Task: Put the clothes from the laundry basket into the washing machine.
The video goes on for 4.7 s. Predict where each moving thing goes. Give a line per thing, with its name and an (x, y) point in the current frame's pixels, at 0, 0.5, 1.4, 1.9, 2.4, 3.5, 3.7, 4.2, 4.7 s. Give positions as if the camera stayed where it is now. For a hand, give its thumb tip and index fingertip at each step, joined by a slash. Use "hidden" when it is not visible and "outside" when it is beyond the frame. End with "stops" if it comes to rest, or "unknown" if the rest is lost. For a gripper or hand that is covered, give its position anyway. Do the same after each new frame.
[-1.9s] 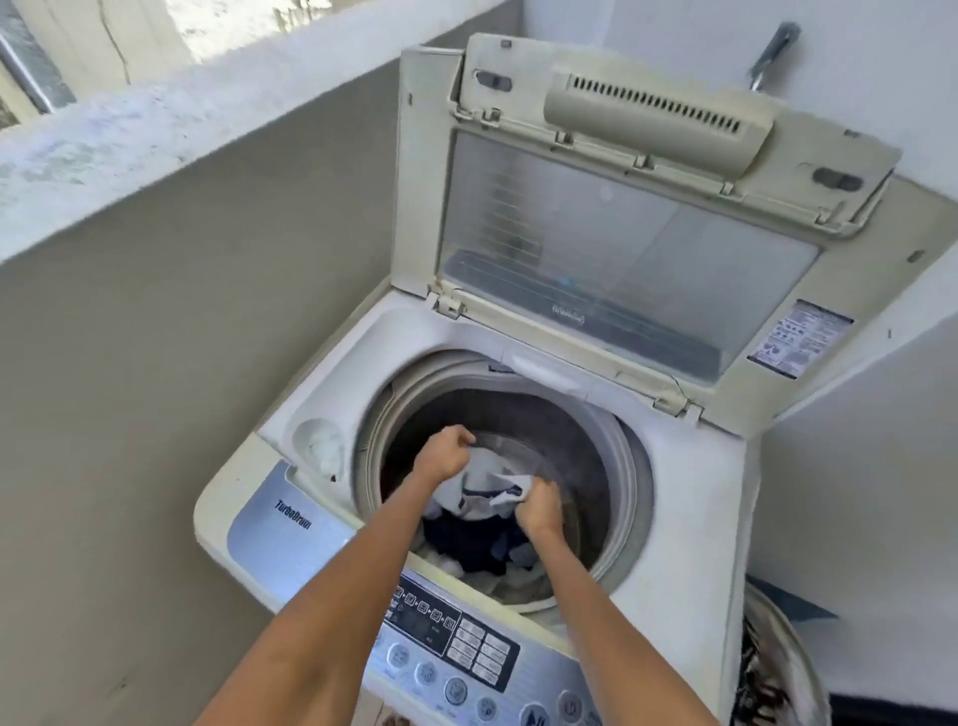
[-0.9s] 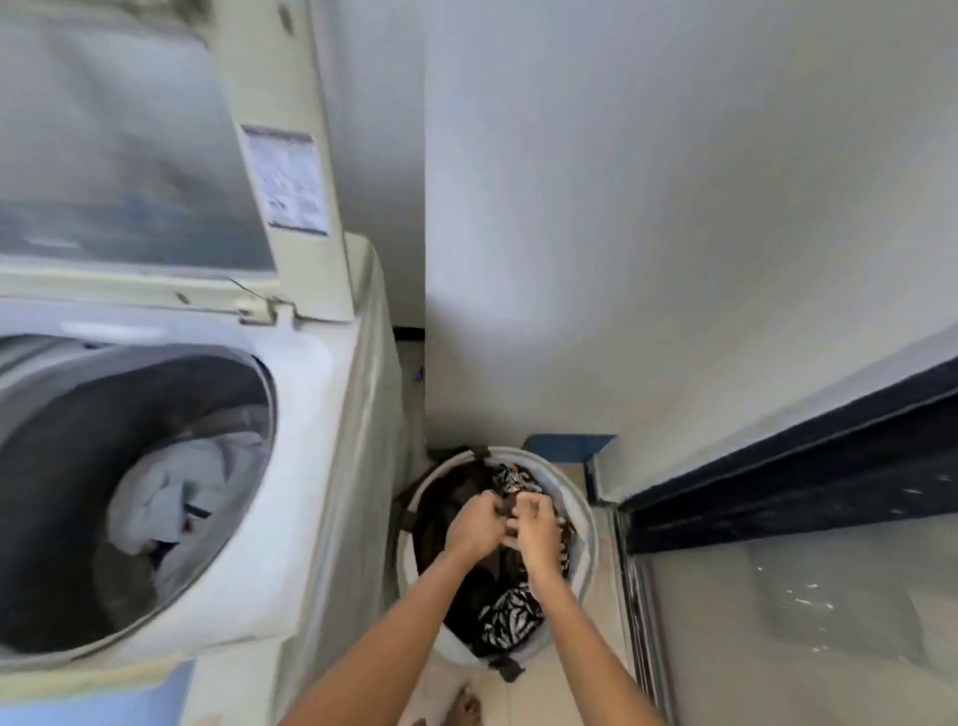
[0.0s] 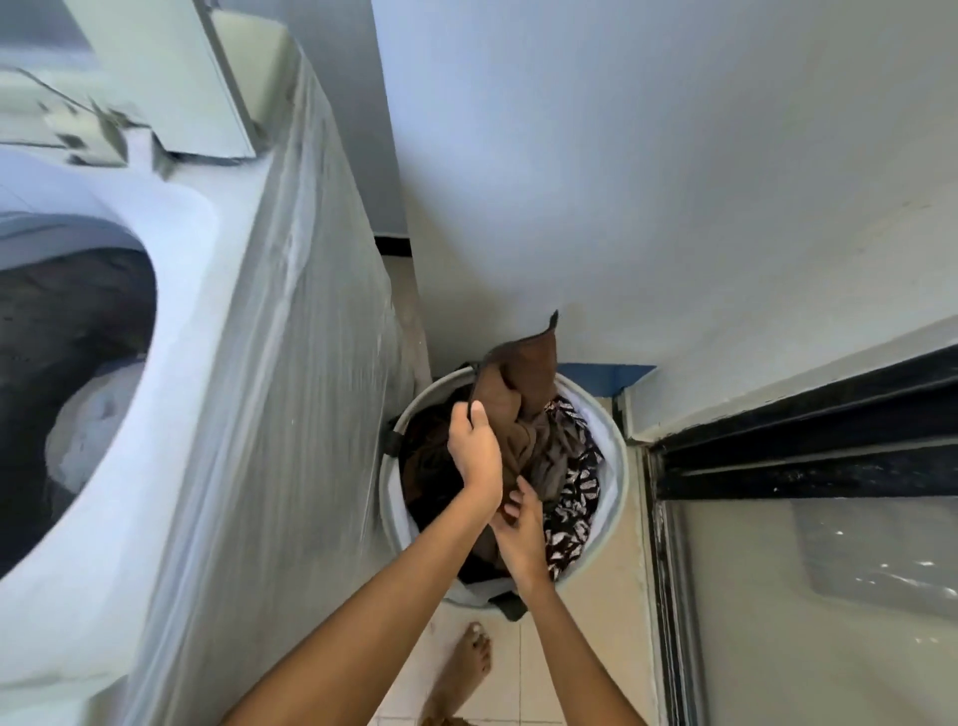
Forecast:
brown jacket with dark lining: (512, 407) (534, 370) (469, 370) (465, 379) (435, 383) (479, 445) (489, 436) (496, 451) (400, 479)
black and white leaf-print pants: (572, 509) (572, 509) (572, 509) (573, 469) (542, 472) (584, 468) (545, 472) stops
left hand: (473, 406)/(487, 418) (494, 277)/(507, 311) (454, 428)/(435, 418) (489, 495)/(471, 494) (450, 458)/(448, 465) (428, 373)/(439, 377) (459, 356)/(468, 363) (443, 284)/(433, 292) outside/(363, 12)
right hand: (485, 510)/(516, 481) (473, 458)/(552, 409) (470, 475)/(483, 485) (553, 492)/(578, 465) (513, 517)/(511, 511) (562, 489)/(596, 480) (523, 507)/(528, 502) (569, 472)/(582, 449) (474, 477)/(621, 381)

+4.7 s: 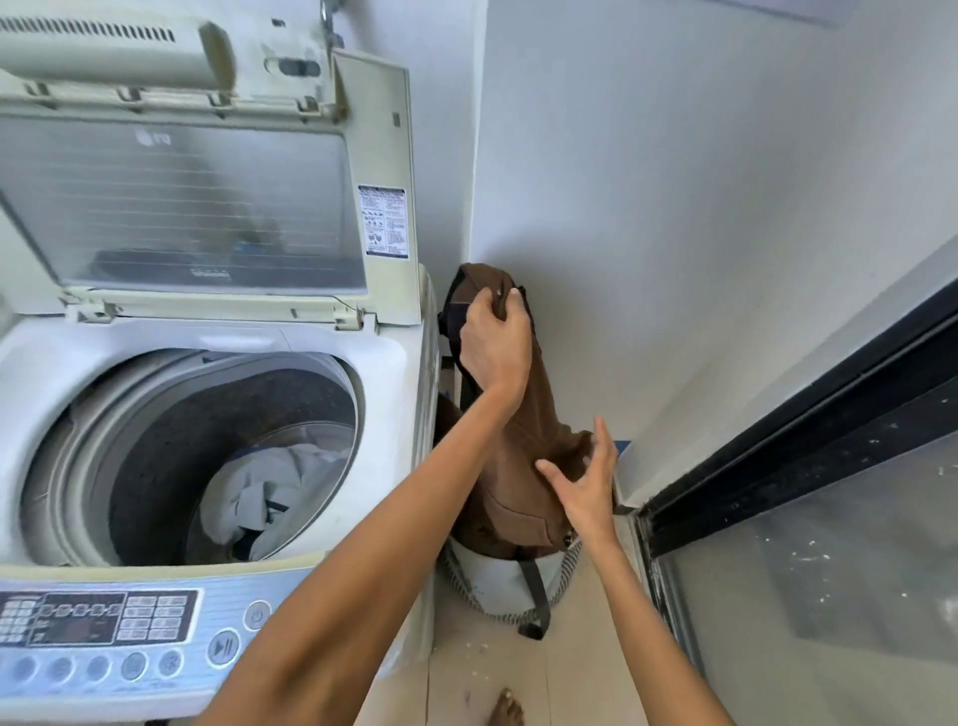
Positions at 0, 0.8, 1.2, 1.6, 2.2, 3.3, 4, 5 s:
brown jacket with dark lining: (516, 442) (567, 375) (543, 396) (545, 420) (582, 375) (632, 312) (568, 342) outside
left hand: (508, 290)/(501, 292) (515, 320)/(519, 350) (477, 255)/(478, 279) (513, 106)/(528, 113) (594, 185)/(578, 120) outside outside outside
right hand: (535, 458)/(596, 415) (672, 189)/(662, 191) (681, 277)/(674, 293) (618, 306)/(617, 361) outside/(699, 64) outside (659, 109)/(682, 90) unknown

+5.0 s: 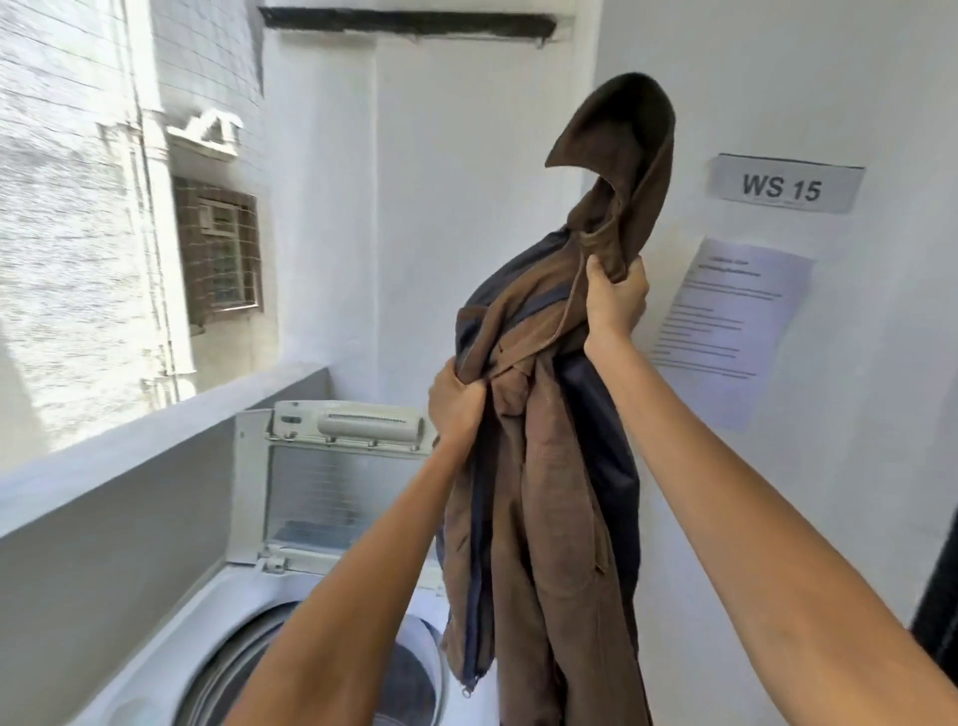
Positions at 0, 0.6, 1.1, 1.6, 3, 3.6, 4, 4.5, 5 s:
brown jacket with dark lining: (542, 442) (322, 510) (255, 465) (314, 548) (338, 635) (323, 725) outside outside outside
left hand: (483, 381)/(479, 367) (215, 336)/(223, 317) (214, 324)/(220, 297) (269, 522)/(252, 494) (273, 639)/(269, 614) (275, 645)/(265, 647) outside (374, 605)/(372, 609) (618, 686)/(615, 679)
right hand: (593, 256)/(614, 257) (362, 372)/(377, 395) (358, 351)/(362, 349) (364, 416)/(368, 408) (385, 564)/(360, 551) outside (377, 708)/(382, 696) (397, 618)/(398, 627) (626, 700)/(618, 704)

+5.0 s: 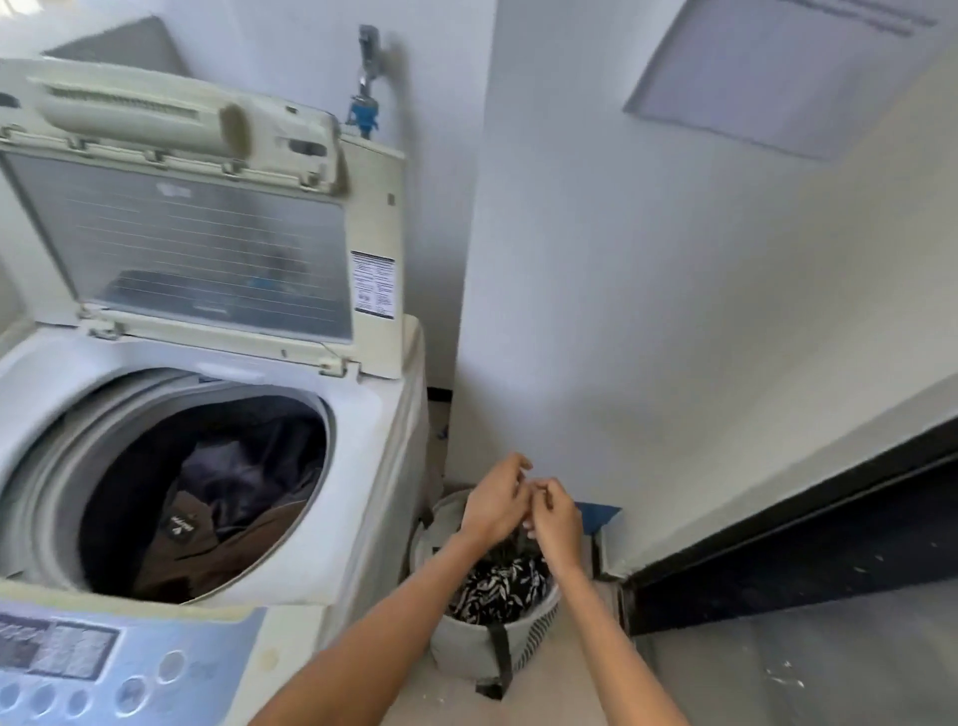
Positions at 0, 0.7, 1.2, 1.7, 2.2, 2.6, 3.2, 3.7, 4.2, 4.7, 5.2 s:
olive grey t-shirt: (516, 546) (504, 521) (506, 507) (545, 460) (564, 407) (545, 410) (515, 261) (188, 247) (156, 450) (233, 493) (200, 500)
left hand: (526, 479)/(527, 469) (493, 542)/(477, 531) (479, 529)/(467, 509) (486, 383)/(498, 381) (509, 195)/(497, 203) (673, 166)/(680, 154) outside (10, 46)/(12, 12) outside (190, 524)/(187, 522) (325, 392)/(338, 386)
right hand: (533, 489)/(522, 495) (515, 531)/(530, 528) (532, 473)/(529, 478) (634, 433)/(613, 412) (835, 314)/(812, 273) (727, 99)/(735, 51) (524, 257)/(541, 231) (149, 74)/(107, 1) (210, 410)/(222, 397) (193, 560)/(203, 547) (354, 418)/(356, 400)

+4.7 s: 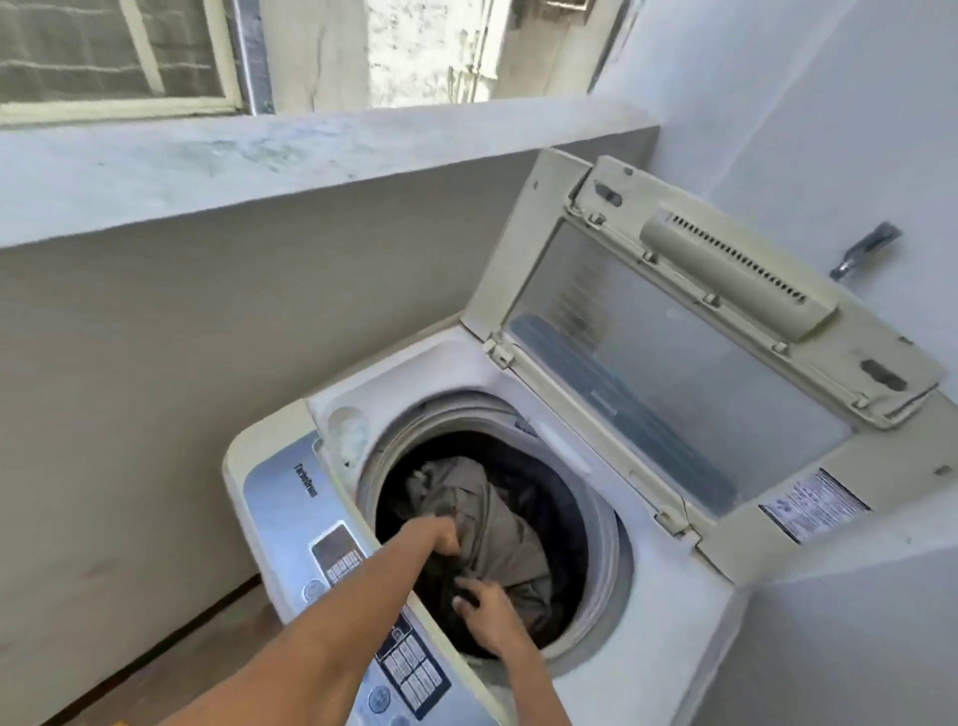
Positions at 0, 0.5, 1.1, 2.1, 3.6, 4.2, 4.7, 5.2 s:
olive grey t-shirt: (482, 536) (465, 526) stops
left hand: (453, 550)/(441, 536) (686, 567)/(694, 565) outside outside outside outside outside outside
right hand: (454, 598)/(455, 582) (701, 615)/(706, 594) outside outside outside outside outside outside

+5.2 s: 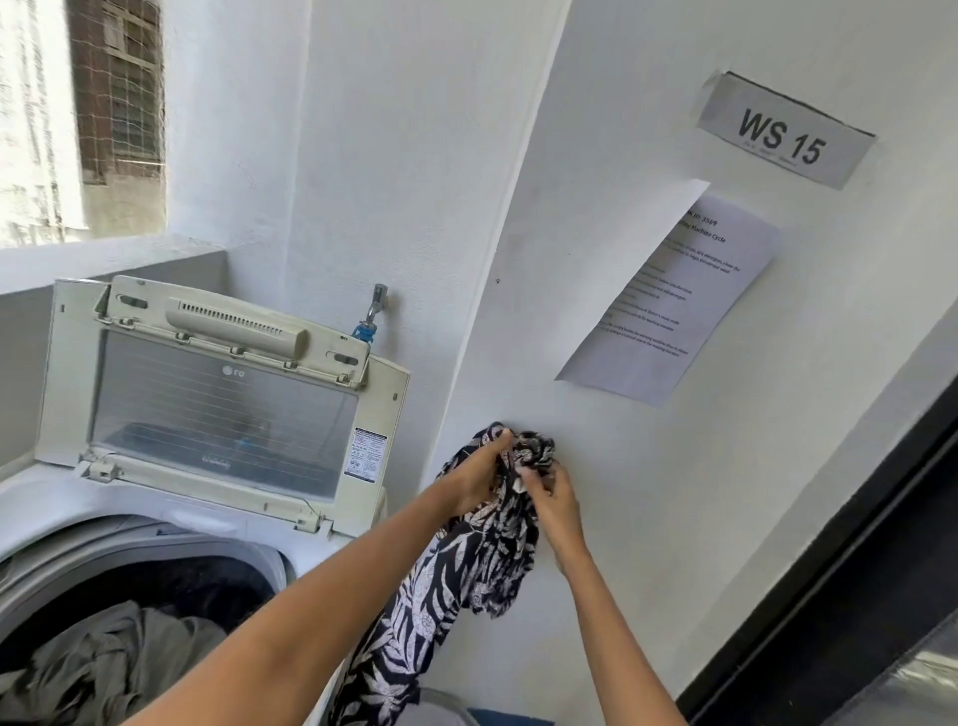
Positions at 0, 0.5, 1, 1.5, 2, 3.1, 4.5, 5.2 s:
black and white leaf-print pants: (457, 561) (495, 579) (476, 559) (483, 527) (499, 529) (294, 384) (101, 589) (135, 517)
left hand: (518, 438)/(527, 457) (508, 472)/(515, 439) (513, 407)/(506, 397) (483, 431)/(484, 430) (518, 379)/(540, 389) (287, 353)/(302, 371) (102, 471)/(127, 464) (67, 393)/(59, 404)
right hand: (518, 467)/(531, 465) (521, 434)/(516, 441) (520, 523)/(528, 522) (563, 420)/(563, 408) (494, 521)/(540, 481) (414, 276)/(408, 228) (183, 535)/(218, 478) (225, 416)/(240, 412)

